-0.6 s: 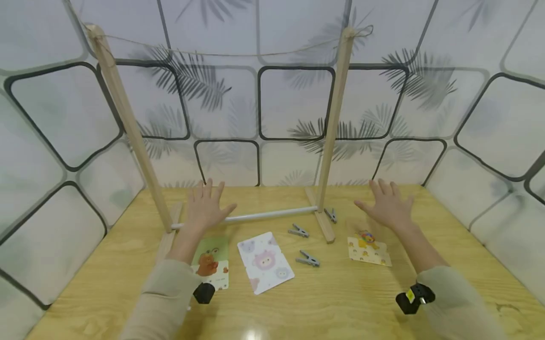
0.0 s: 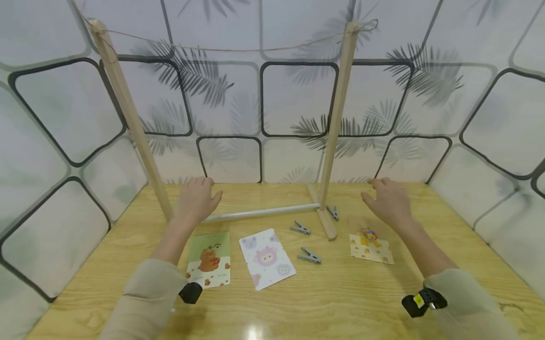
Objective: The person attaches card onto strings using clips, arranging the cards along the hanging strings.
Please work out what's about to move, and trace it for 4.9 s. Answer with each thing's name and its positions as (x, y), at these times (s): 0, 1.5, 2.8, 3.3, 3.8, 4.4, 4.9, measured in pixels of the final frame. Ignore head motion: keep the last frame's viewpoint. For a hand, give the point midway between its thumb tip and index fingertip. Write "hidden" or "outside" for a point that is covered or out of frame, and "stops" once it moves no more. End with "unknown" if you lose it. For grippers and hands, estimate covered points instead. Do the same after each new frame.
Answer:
green and white bear card: (209, 261) (209, 261) (209, 261) (208, 260) (207, 258) (207, 246) (210, 234)
left hand: (217, 190) (200, 217) (205, 240) (204, 241) (196, 232) (194, 218) (193, 209)
right hand: (365, 188) (305, 220) (293, 225) (293, 225) (295, 222) (296, 219) (299, 215)

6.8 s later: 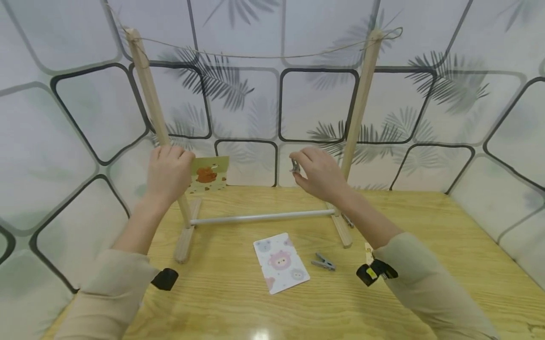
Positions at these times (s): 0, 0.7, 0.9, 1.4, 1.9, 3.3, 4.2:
green and white bear card: (207, 175) (205, 159) (205, 153) (200, 145) (201, 140) (202, 133) (203, 126)
gray clothespin clip: (295, 166) (285, 141) (280, 133) (265, 96) (252, 64) (245, 63) (224, 61)
left hand: (189, 157) (186, 138) (184, 131) (179, 123) (180, 117) (181, 108) (179, 99)
right hand: (293, 165) (283, 139) (278, 130) (270, 95) (259, 64) (250, 58) (235, 54)

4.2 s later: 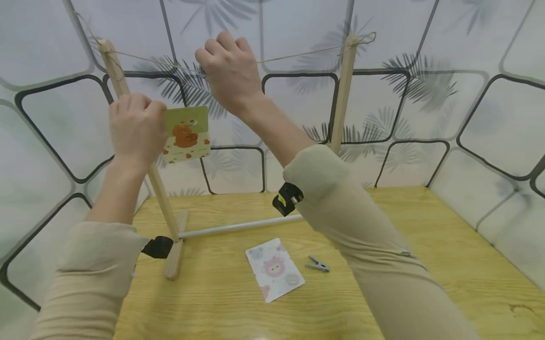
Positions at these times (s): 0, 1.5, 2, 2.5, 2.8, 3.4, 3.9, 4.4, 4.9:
green and white bear card: (185, 135) (187, 111) (186, 106) (182, 99) (183, 99) (184, 114) (187, 118) stops
gray clothespin clip: (203, 69) (185, 72) (183, 70) (182, 70) (181, 68) (178, 61) (181, 68) stops
left hand: (158, 108) (160, 84) (160, 79) (160, 78) (160, 77) (154, 77) (155, 86) (181, 121) (212, 166)
right hand: (213, 61) (203, 65) (200, 64) (196, 63) (190, 62) (183, 62) (208, 94) (248, 137) (275, 180)

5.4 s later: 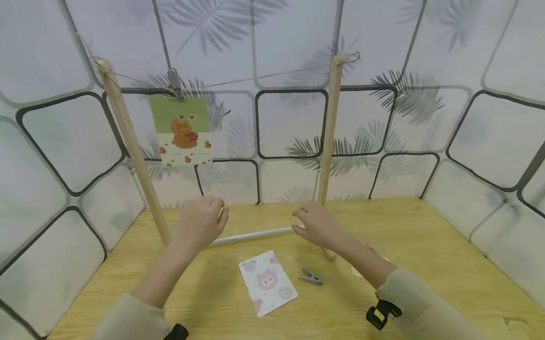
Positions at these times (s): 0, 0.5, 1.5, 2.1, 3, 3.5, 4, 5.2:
white card with pink cartoon: (268, 282) (268, 282) (268, 282) (271, 282) (269, 281) (270, 281) (269, 280) (258, 242)
gray clothespin clip: (311, 278) (311, 278) (311, 278) (307, 277) (307, 280) (308, 277) (308, 273) (310, 232)
left hand: (224, 209) (243, 237) (257, 263) (259, 266) (256, 262) (255, 257) (259, 254) (244, 222)
right hand: (293, 221) (307, 244) (310, 272) (306, 278) (308, 279) (306, 272) (307, 268) (305, 231)

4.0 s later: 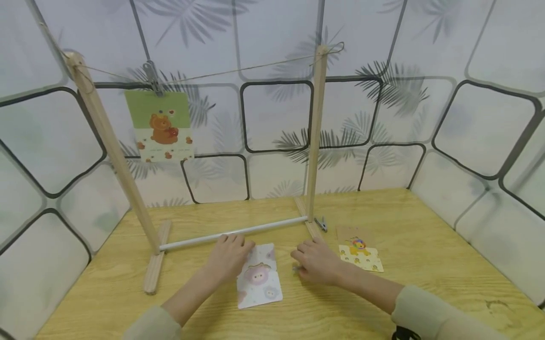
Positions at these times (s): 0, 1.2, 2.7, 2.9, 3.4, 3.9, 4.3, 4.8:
white card with pink cartoon: (258, 276) (246, 238) (237, 186) (236, 182) (232, 172) (229, 159) (225, 147) (223, 139)
gray clothespin clip: (296, 267) (298, 226) (293, 189) (292, 184) (290, 164) (283, 150) (275, 135) (259, 112)
left hand: (249, 250) (232, 218) (222, 167) (221, 162) (214, 152) (208, 138) (203, 126) (202, 117)
right hand: (296, 262) (293, 225) (290, 187) (290, 182) (288, 162) (282, 147) (276, 131) (266, 109)

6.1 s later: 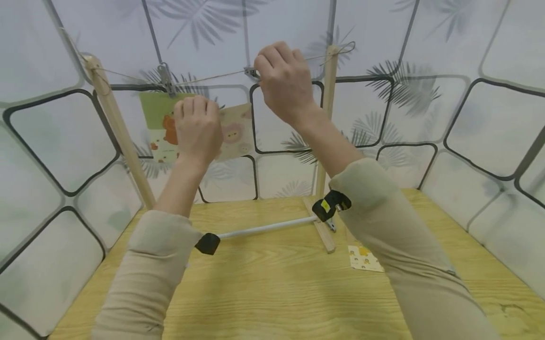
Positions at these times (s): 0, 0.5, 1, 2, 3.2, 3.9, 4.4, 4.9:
white card with pink cartoon: (232, 133) (232, 129) (232, 126) (233, 110) (242, 129) (241, 121) stops
gray clothespin clip: (252, 73) (252, 72) (246, 77) (235, 82) (231, 77) stops
left hand: (208, 112) (213, 105) (209, 103) (210, 89) (219, 87) (230, 101) (237, 117) (251, 147)
right hand: (264, 68) (266, 67) (258, 70) (243, 78) (245, 82) (267, 97) (295, 115) (325, 143)

